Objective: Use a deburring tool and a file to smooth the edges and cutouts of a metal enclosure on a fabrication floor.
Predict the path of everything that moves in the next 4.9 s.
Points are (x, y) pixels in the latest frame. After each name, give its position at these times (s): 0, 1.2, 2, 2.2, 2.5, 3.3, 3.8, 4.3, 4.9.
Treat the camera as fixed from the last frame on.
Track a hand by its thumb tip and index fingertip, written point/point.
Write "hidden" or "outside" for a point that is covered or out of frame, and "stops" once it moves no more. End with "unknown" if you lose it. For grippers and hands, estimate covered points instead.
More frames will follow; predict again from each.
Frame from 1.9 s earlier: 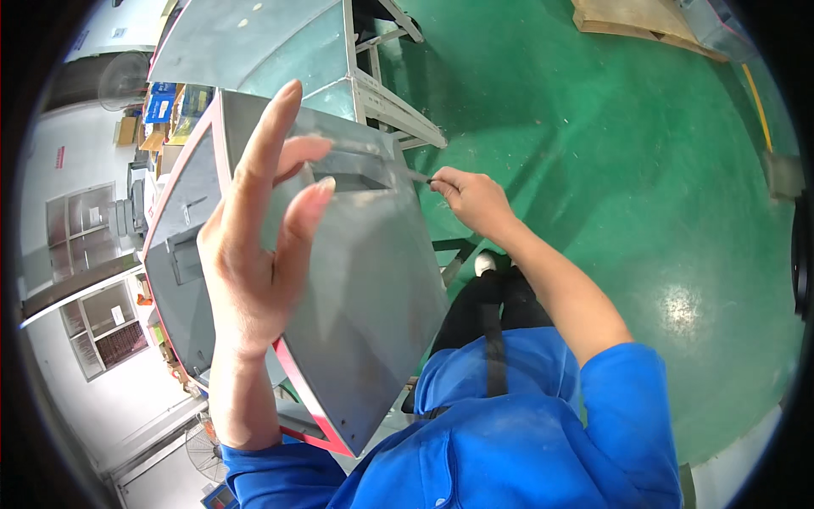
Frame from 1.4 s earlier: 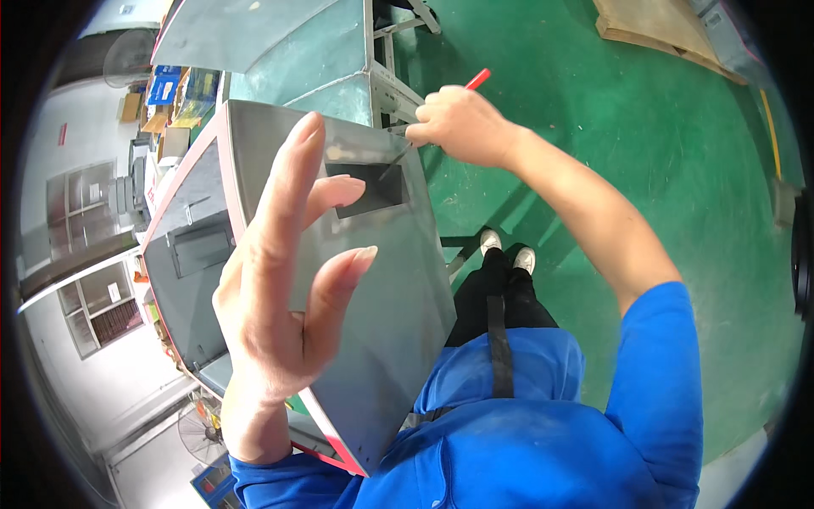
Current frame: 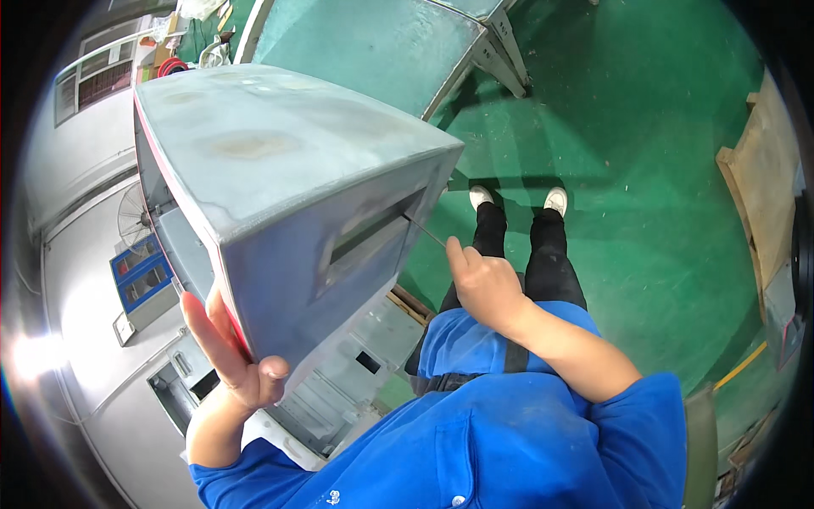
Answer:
flat metal file with red handle: (443, 244) (436, 244) (453, 251) (450, 253) (446, 258) (428, 232) (427, 235) (428, 240) (434, 237)
right hand: (463, 266)/(452, 235) (460, 277)/(450, 238) (448, 249)/(448, 247) (444, 251)/(444, 252) (445, 260)/(444, 266) (453, 260)/(438, 229) (458, 269)/(440, 227) (456, 272)/(440, 230) (467, 273)/(447, 237)

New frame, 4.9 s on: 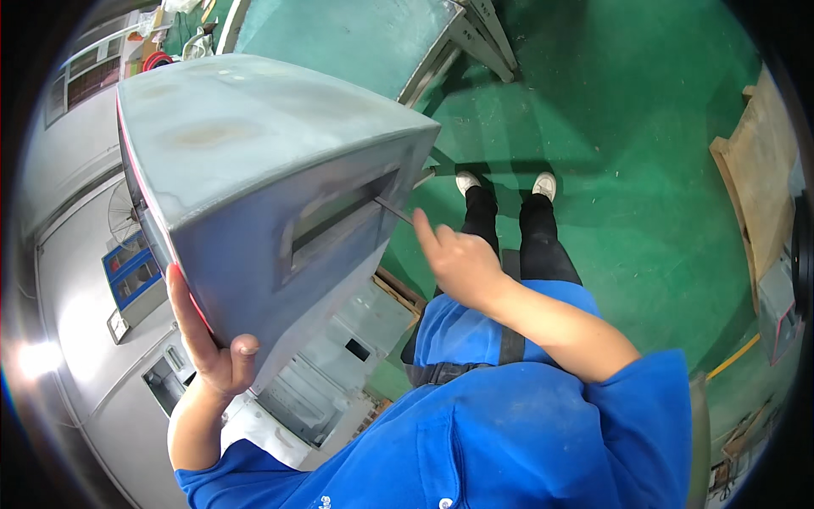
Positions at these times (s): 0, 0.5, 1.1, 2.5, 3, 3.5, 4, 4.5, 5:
flat metal file with red handle: (412, 221) (452, 253) (448, 241) (437, 219) (423, 248) (384, 339) (364, 333) (369, 330) (370, 325)
right hand: (447, 258)/(424, 222) (457, 263)/(446, 247) (453, 248)/(436, 243) (423, 227)/(417, 215) (408, 228)/(410, 243) (344, 301)/(340, 320) (332, 294)/(319, 314) (328, 302)/(319, 319) (327, 292)/(321, 313)

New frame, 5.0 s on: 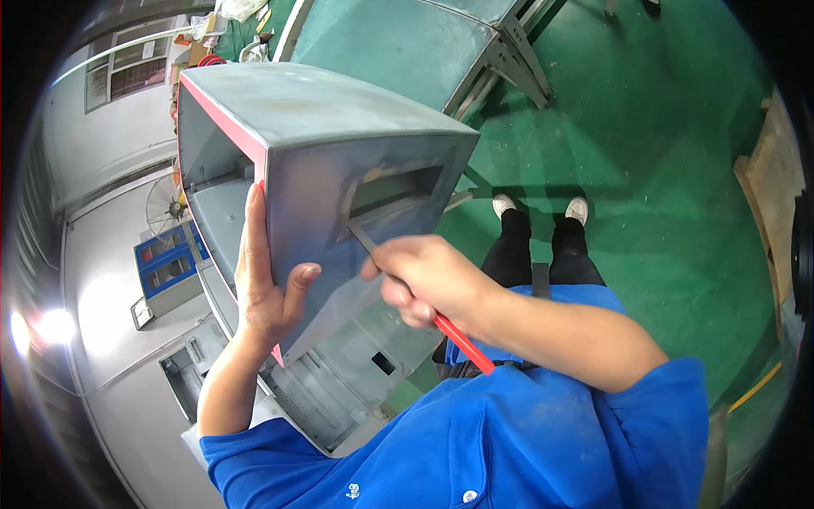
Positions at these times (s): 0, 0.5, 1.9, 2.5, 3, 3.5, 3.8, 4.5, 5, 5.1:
flat metal file with red handle: (410, 291) (430, 273) (426, 202) (424, 197) (420, 195) (413, 207) (419, 196) (415, 203) (410, 212) (409, 211)
left hand: (322, 264)/(247, 189) (320, 266)/(245, 193) (307, 286)/(232, 216) (309, 288)/(231, 218) (305, 287)/(227, 219) (308, 283)/(229, 212) unknown
right hand: (375, 255)/(366, 277) (392, 248)/(388, 272) (416, 222)/(388, 203) (418, 217)/(391, 199) (420, 215)/(391, 199) (418, 220)/(387, 204) (420, 216)/(392, 198) (408, 221)/(384, 203) (391, 224)/(381, 217) (391, 226)/(378, 217)

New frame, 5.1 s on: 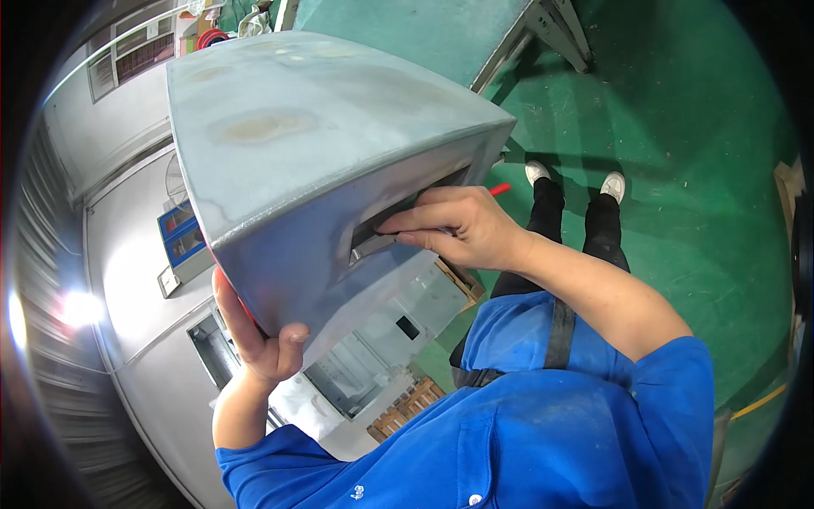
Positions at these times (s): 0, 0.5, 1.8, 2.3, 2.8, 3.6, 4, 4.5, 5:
flat metal file with red handle: (429, 223) (428, 215) (428, 215) (433, 218) (431, 217) (432, 222) (430, 217) (430, 219) (440, 254)
right hand: (407, 241)/(392, 230) (409, 242)/(383, 237) (406, 240)/(389, 232) (412, 238)/(391, 228) (411, 239)/(391, 232) (411, 238)/(392, 227) (410, 238)/(389, 227) (406, 241)/(384, 231) (410, 261)/(392, 243)

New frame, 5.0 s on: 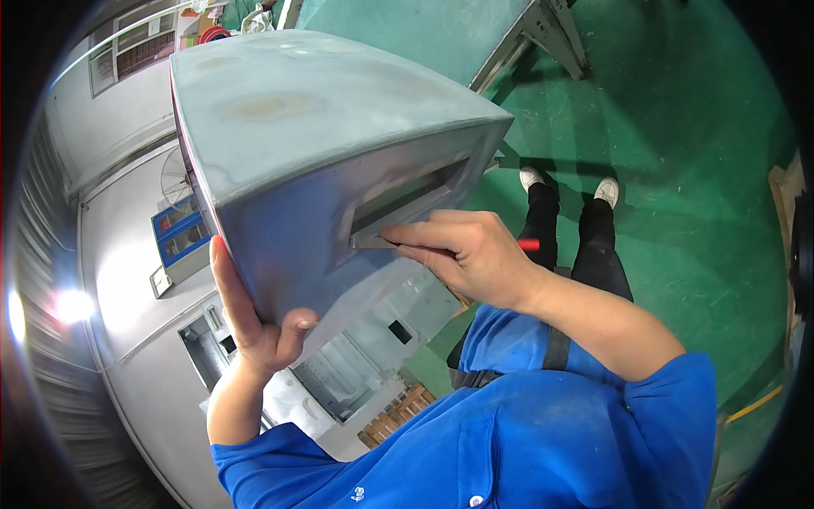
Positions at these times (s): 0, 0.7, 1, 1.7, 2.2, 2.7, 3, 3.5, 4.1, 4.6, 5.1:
flat metal file with red handle: (439, 243) (373, 260) (371, 258) (371, 249) (441, 301) (436, 293) (439, 295) (464, 275) (465, 272) (465, 269) (445, 295)
left hand: (321, 323)/(209, 239) (325, 313)/(210, 230) (326, 314)/(208, 225) (327, 309)/(218, 223) (325, 282)/(220, 211) (338, 287)/(222, 210) (337, 293)/(223, 217) (335, 300)/(232, 210) unknown
right hand: (409, 251)/(391, 231) (390, 278)/(387, 261) (388, 283)/(393, 267) (414, 297)/(387, 246) (397, 259)/(391, 264) (372, 248)/(383, 251) (380, 255)/(385, 252) (395, 223)/(402, 221) (390, 212)/(404, 215) (406, 236)/(410, 227) (399, 262)/(405, 259)

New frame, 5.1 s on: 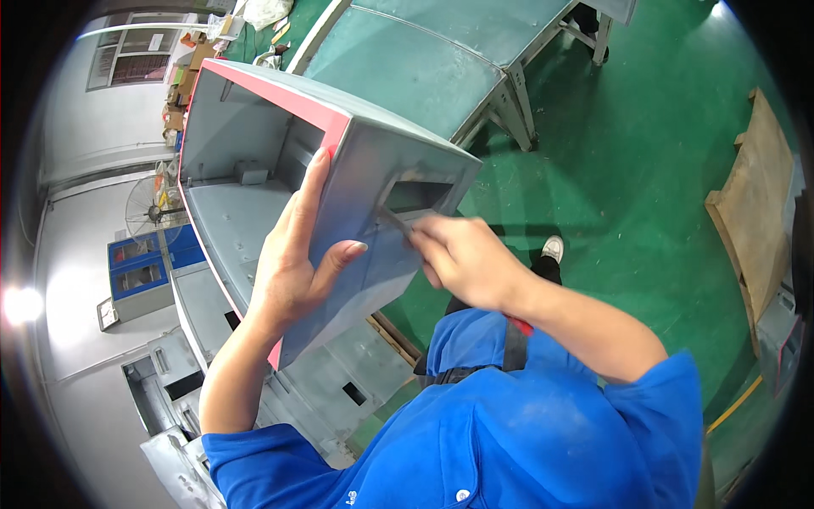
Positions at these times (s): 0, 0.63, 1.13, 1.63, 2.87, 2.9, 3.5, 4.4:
flat metal file with red handle: (449, 265) (440, 268) (449, 276) (429, 281) (444, 264) (444, 266) (455, 252) (455, 243)
left hand: (365, 246)/(322, 152) (366, 241)/(319, 144) (366, 239)/(321, 148) (357, 232)/(318, 146) unknown
right hand: (417, 232)/(415, 241) (401, 232)/(396, 248) (427, 255)/(414, 260) (408, 256)/(403, 278) (419, 250)/(419, 275) (415, 247)/(415, 273) (426, 231)/(426, 257) (443, 250)/(429, 255)

